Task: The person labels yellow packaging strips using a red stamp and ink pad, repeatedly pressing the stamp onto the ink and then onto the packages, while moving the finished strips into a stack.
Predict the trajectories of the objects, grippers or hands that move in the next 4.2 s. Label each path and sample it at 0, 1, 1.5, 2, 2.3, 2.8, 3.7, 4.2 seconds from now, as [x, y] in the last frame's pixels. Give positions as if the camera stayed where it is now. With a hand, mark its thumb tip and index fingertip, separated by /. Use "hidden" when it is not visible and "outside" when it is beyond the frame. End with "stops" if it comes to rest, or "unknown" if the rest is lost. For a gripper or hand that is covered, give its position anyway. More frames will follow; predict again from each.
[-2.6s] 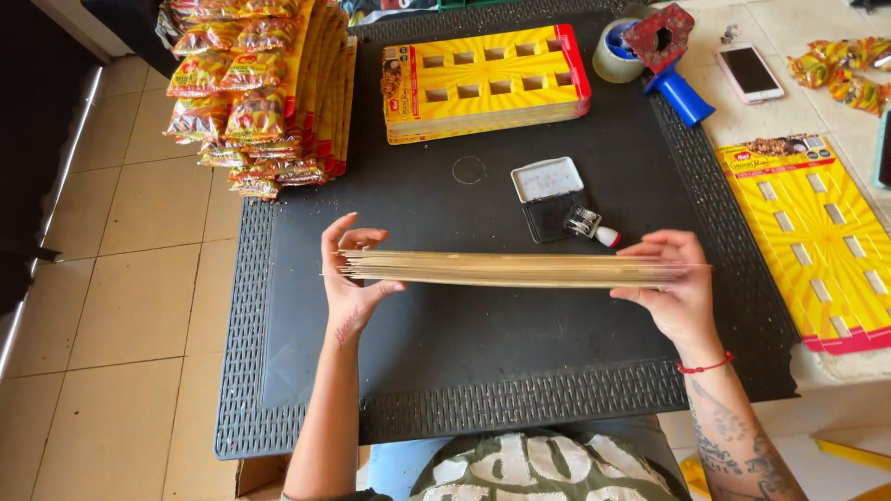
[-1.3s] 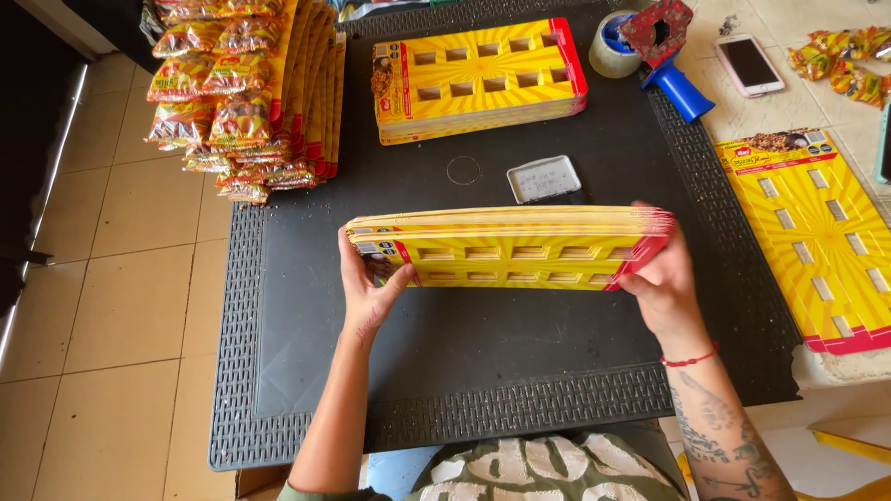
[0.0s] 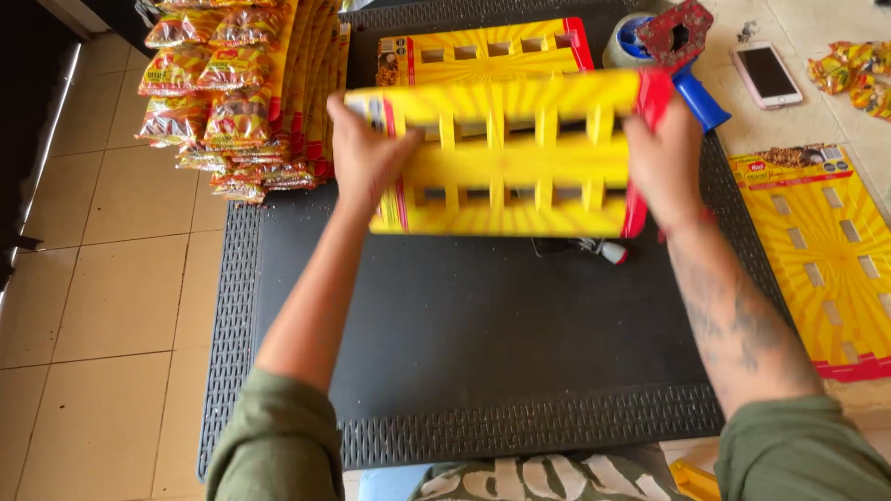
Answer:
stack of yellow display cards: [508, 156] [483, 67] [478, 77] stops
yellow display card with cutouts: [824, 262] [824, 262] [818, 269] [812, 256] [854, 227] [457, 325] [520, 299] [516, 307]
red-topped hand stamp: [604, 250] [604, 250] [604, 250] [604, 250] [604, 250] [604, 250] [619, 222] [623, 217]
left hand: [416, 130]/[353, 100] [430, 60]/[374, 17] [421, 357]/[396, 315] [415, 368]/[392, 328] [447, 376]/[416, 324] [421, 369]/[382, 337] [484, 332]/[467, 294] [480, 346]/[465, 329]
right hand: [626, 118]/[626, 105] [672, 38]/[698, 24] [865, 275]/outside [853, 263]/outside outside [524, 310]/[535, 296] [627, 214]/[649, 205] [613, 214]/[626, 207]

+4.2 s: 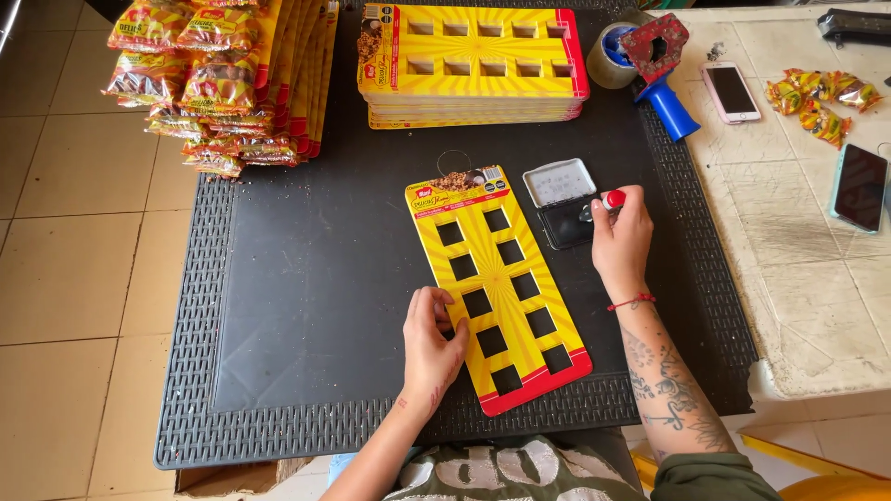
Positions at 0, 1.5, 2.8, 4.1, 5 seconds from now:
yellow display card with cutouts: hidden hidden hidden [463, 37] [498, 298]
red-topped hand stamp: [603, 206] [493, 181] [620, 201] [610, 199] [509, 186]
left hand: [462, 323]/[448, 306] [513, 287]/[485, 234] [447, 242]/[422, 189] [390, 45]/[362, 43] [505, 278]/[479, 228]
right hand: [594, 202]/[605, 197] [490, 184]/[498, 173] [612, 194]/[627, 191] [599, 196]/[616, 196] [504, 182]/[510, 176]

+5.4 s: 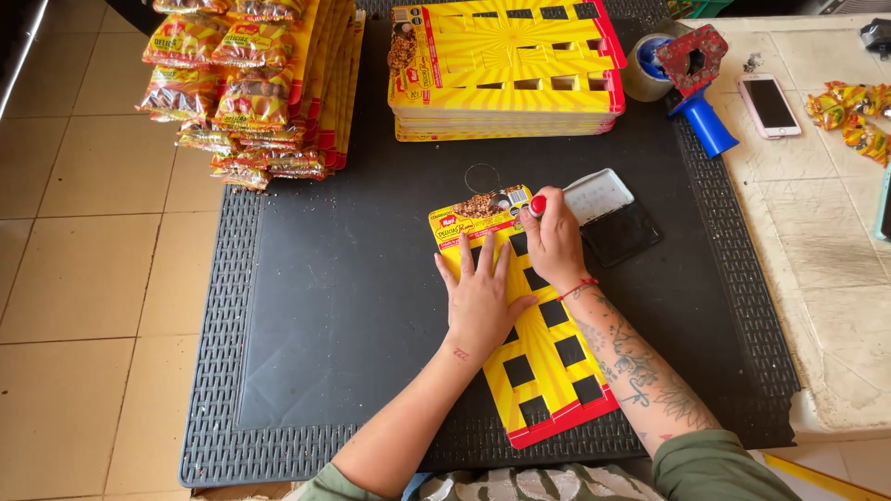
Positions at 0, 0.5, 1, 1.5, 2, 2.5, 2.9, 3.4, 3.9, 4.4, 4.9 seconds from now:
red-topped hand stamp: [532, 210] [528, 207] [695, 180] [660, 225] [691, 263] [691, 263] [691, 263] [691, 263] [690, 265] [695, 253] [632, 229]
left hand: [538, 297]/[509, 246] [538, 296]/[508, 244] [529, 281]/[498, 232] [478, 262]/[448, 215] [478, 259]/[454, 217] [477, 258]/[453, 216] [475, 259]/[452, 217] [474, 259]/[451, 218] [479, 263]/[457, 217] [611, 328]/[609, 275] [619, 330]/[607, 271]
right hand: [525, 208]/[535, 201] [521, 207]/[530, 203] [697, 179]/[708, 179] [652, 217]/[668, 208] [573, 251]/[587, 226] [517, 250]/[535, 218] [520, 253]/[531, 225] [524, 255]/[525, 232] [691, 266]/[703, 246] [691, 242]/[700, 240] [638, 212]/[646, 219]

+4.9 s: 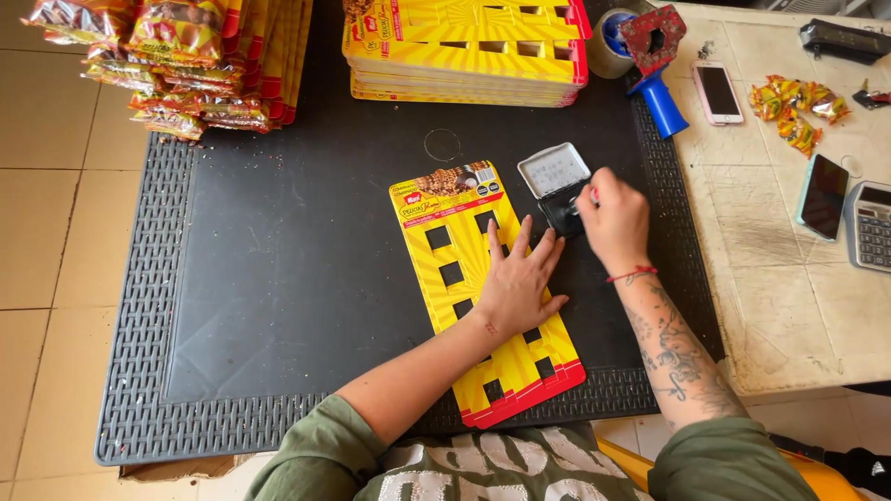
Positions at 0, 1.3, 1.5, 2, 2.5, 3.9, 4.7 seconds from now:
yellow display card with cutouts: hidden hidden hidden hidden [474, 25] [484, 68] [487, 291]
red-topped hand stamp: [586, 199] [491, 184] [492, 184] [560, 166] [625, 205] [630, 204] [630, 191]
left hand: [568, 298]/[561, 241] [561, 295]/[540, 239] [561, 293]/[540, 238] [566, 292]/[543, 238] [435, 250]/[400, 174] [345, 33]/[330, 23] [466, 167]/[450, 134]
right hand: [593, 184]/[600, 191] [494, 172]/[500, 185] [495, 172]/[500, 185] [559, 153]/[556, 160] [635, 196]/[635, 195] [633, 197]/[633, 196] [631, 185]/[632, 188]

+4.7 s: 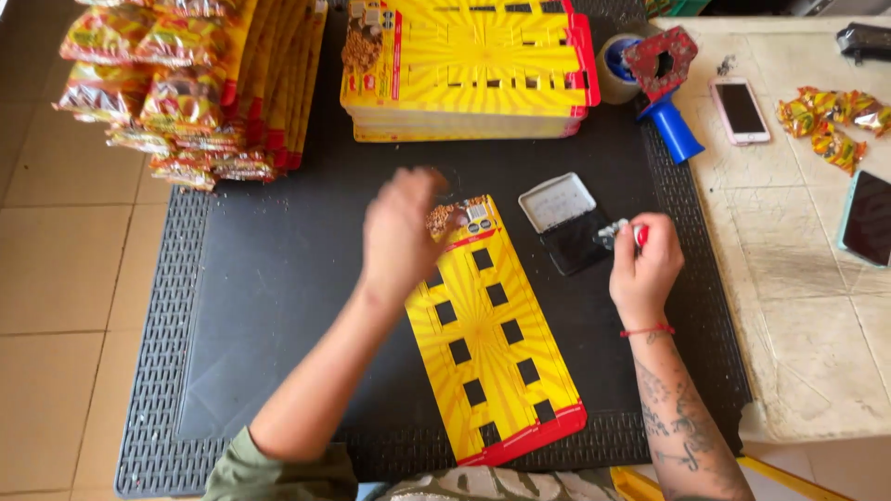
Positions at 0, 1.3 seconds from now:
red-topped hand stamp: [625, 234] [485, 234]
left hand: [453, 213]/[435, 182] [491, 345]/[481, 296]
right hand: [631, 222]/[633, 226] [481, 222]/[488, 230]

